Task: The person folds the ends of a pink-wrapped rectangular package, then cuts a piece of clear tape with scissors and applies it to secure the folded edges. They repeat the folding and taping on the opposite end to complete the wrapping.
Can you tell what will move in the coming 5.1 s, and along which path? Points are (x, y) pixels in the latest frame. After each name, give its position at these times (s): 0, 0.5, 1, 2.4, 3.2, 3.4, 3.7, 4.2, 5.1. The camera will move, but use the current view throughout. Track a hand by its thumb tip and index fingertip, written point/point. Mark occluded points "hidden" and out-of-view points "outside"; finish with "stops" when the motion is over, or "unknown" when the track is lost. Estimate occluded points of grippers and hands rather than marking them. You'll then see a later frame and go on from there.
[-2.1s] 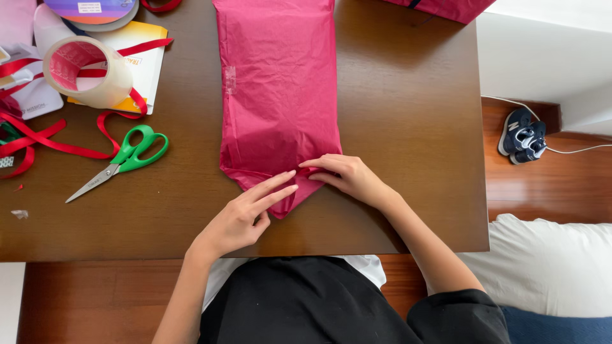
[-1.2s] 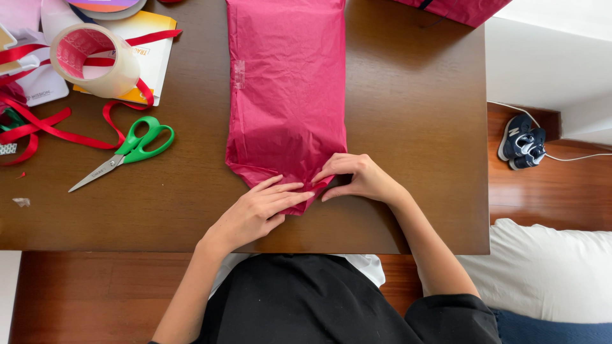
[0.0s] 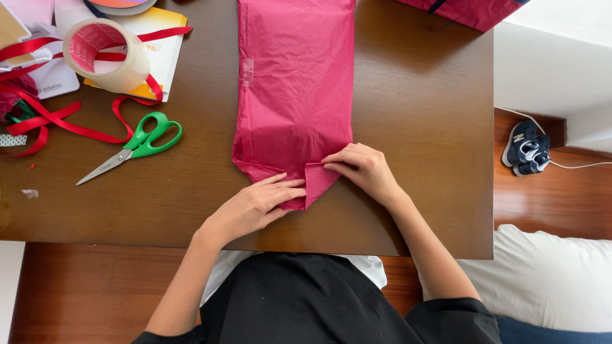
left hand: (287, 213)/(307, 190) (287, 211)/(311, 191) (266, 194)/(275, 176) (263, 191)/(263, 180) (268, 192)/(286, 169) (264, 194)/(285, 169) (279, 198)/(291, 172) (276, 207)/(286, 180) (262, 167)/(263, 158)
right hand: (329, 167)/(326, 160) (327, 174)/(321, 164) (313, 208)/(306, 178) (287, 165)/(285, 155) (316, 207)/(310, 176) (316, 205)/(310, 173) (311, 204)/(302, 176) (304, 226)/(292, 199) (298, 220)/(284, 176)

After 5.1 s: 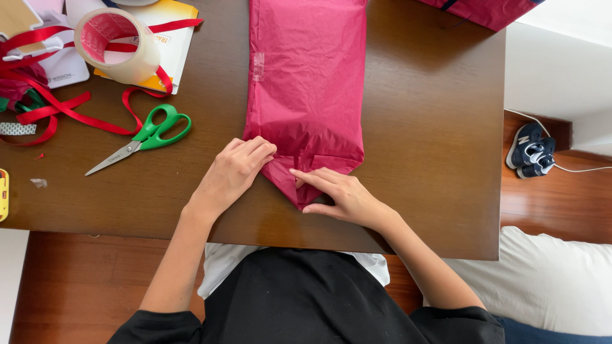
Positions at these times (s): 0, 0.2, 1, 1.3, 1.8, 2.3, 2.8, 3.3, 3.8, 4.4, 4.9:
pink paper-wrapped flat package: (306, 82) (307, 82) (308, 81) (306, 80) (306, 76) stops
left hand: (270, 159)/(272, 150) (272, 159)/(272, 152) (265, 165)/(275, 150) (260, 165)/(272, 148) (260, 166)/(274, 148) (283, 206)/(288, 174) (282, 183)/(286, 168) (286, 161)/(281, 158) stops
right hand: (304, 213)/(292, 169) (299, 210)/(287, 182) (283, 218)/(276, 179) (290, 227)/(277, 193) (298, 233)/(281, 202) (321, 194)/(311, 171) (316, 195)/(315, 175) (324, 165)/(326, 159) (320, 160)/(327, 160) stops

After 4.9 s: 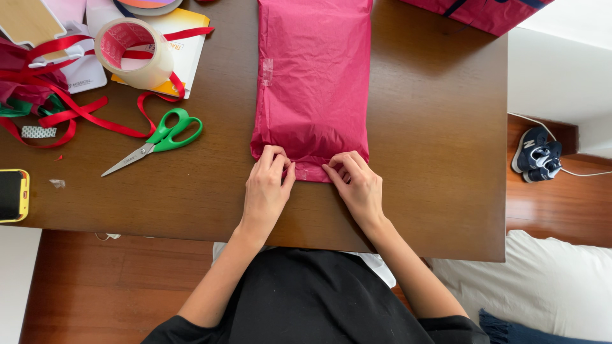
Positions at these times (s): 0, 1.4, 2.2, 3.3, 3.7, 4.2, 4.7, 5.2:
pink paper-wrapped flat package: (313, 81) (314, 76) (314, 64) (315, 73) (315, 74) (318, 78) (316, 79) (313, 80)
left hand: (293, 165)/(287, 165) (294, 164)/(305, 148) (266, 145)/(258, 133) (281, 179)/(297, 153) (278, 187)/(299, 167) (311, 206)/(316, 173) (292, 197)/(303, 171) (282, 195)/(292, 169)
right hand: (325, 167)/(332, 164) (327, 170)/(325, 150) (343, 141)/(346, 134) (338, 173)/(328, 162) (340, 183)/(331, 171) (325, 204)/(320, 177) (347, 205)/(343, 181) (310, 212)/(306, 177)

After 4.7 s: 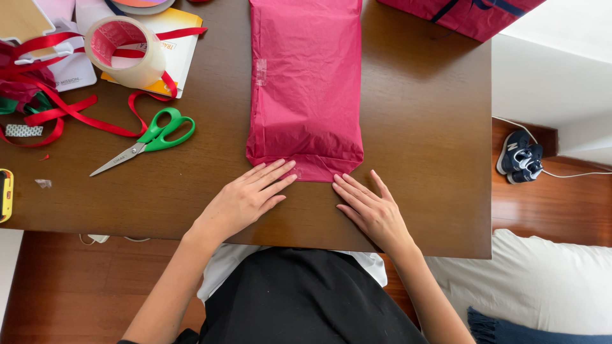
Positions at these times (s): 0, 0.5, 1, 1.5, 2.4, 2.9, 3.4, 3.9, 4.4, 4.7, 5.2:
pink paper-wrapped flat package: (306, 82) (303, 82) (304, 73) (305, 18) (302, 54) (294, 31) stops
roll of clear tape: (124, 51) (124, 51) (124, 51) (124, 51) (124, 51) (124, 51) (138, 15) (244, 82) (255, 97) (251, 104) (243, 113)
loose red ribbon: (68, 110) (68, 110) (68, 110) (68, 110) (68, 110) (68, 110) (68, 110) (68, 110) (68, 110) (68, 110) (31, 62)
left hand: (284, 199)/(294, 173) (273, 197)/(283, 172) (258, 195)/(268, 172) (236, 150)/(224, 106) (260, 67)/(259, 41) (199, 44)/(184, 9) (181, 35)/outside (262, 103)/(257, 46) (274, 115)/(266, 52) (256, 97)/(247, 39) (188, 56)/(187, 41)
right hand: (339, 206)/(334, 183) (301, 214)/(298, 179) (335, 202)/(334, 177) (352, 161)/(381, 119) (340, 87)/(346, 63) (359, 80)/(356, 76) (287, 90)/(284, 80) (273, 100)/(276, 74) (292, 95)/(291, 76) (290, 86)/(287, 73) (280, 90)/(275, 82)

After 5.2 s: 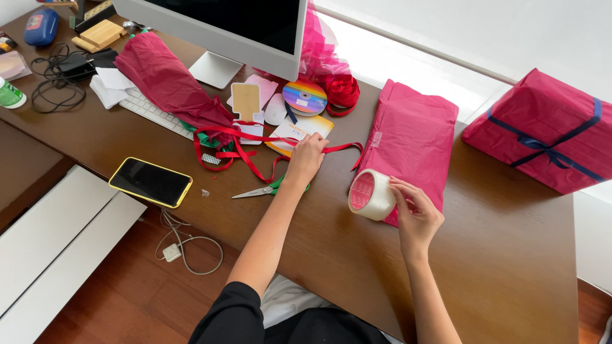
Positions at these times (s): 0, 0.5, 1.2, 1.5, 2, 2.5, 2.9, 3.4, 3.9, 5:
roll of clear tape: (372, 194) (377, 193) (385, 191) (387, 192) (398, 189) (389, 185) (378, 176) (381, 171) (384, 176) (385, 181)
left hand: (323, 153)/(326, 144) (301, 127)/(304, 121) (293, 121)/(292, 102) (332, 134)/(331, 123) (391, 200)/(397, 163) (386, 195)/(395, 173) (377, 185)/(382, 165) (383, 198)/(400, 163) (386, 206)/(397, 161) (388, 207)/(394, 160)
right hand: (395, 187)/(394, 181) (400, 188)/(398, 182) (405, 187)/(404, 182) (408, 188)/(408, 182) (404, 193)/(408, 188) (395, 195)/(399, 187) (384, 203)/(410, 175) (390, 199)/(394, 191) (391, 197)/(402, 190) (393, 196)/(401, 189)

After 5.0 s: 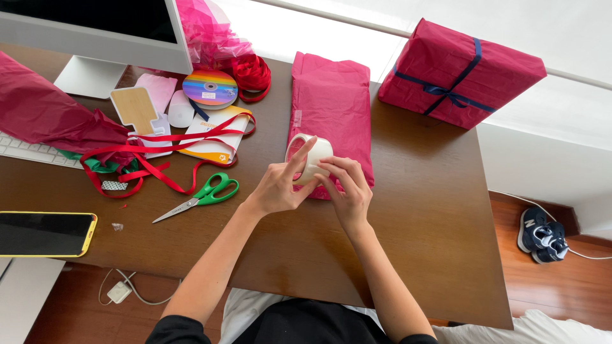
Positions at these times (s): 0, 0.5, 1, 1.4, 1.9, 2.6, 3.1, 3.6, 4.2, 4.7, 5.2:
roll of clear tape: (309, 160) (283, 199) (271, 219) (270, 225) (270, 229) (273, 224) (267, 225) (244, 231) (246, 234) (261, 237) (267, 237)
green-handled scissors: (199, 199) (199, 199) (199, 199) (199, 199) (199, 199) (199, 199) (199, 199) (197, 199) (252, 204) (286, 177) (283, 182)
left hand: (319, 183)/(310, 136) (295, 216)/(284, 183) (283, 222)/(267, 195) (276, 216)/(267, 200) (274, 221)/(268, 202) (273, 226)/(273, 203) (260, 228)/(260, 212) (233, 229)/(234, 214) (241, 223)/(243, 210) (254, 214)/(255, 196) (259, 211)/(258, 198)
right hand: (319, 172)/(324, 164) (294, 202)/(293, 192) (278, 211)/(275, 201) (277, 211)/(274, 203) (273, 223)/(265, 208) (276, 196)/(272, 170) (281, 191)/(273, 183) (235, 201)/(221, 189) (280, 217)/(264, 192) (278, 211)/(281, 183) (275, 204)/(280, 184)

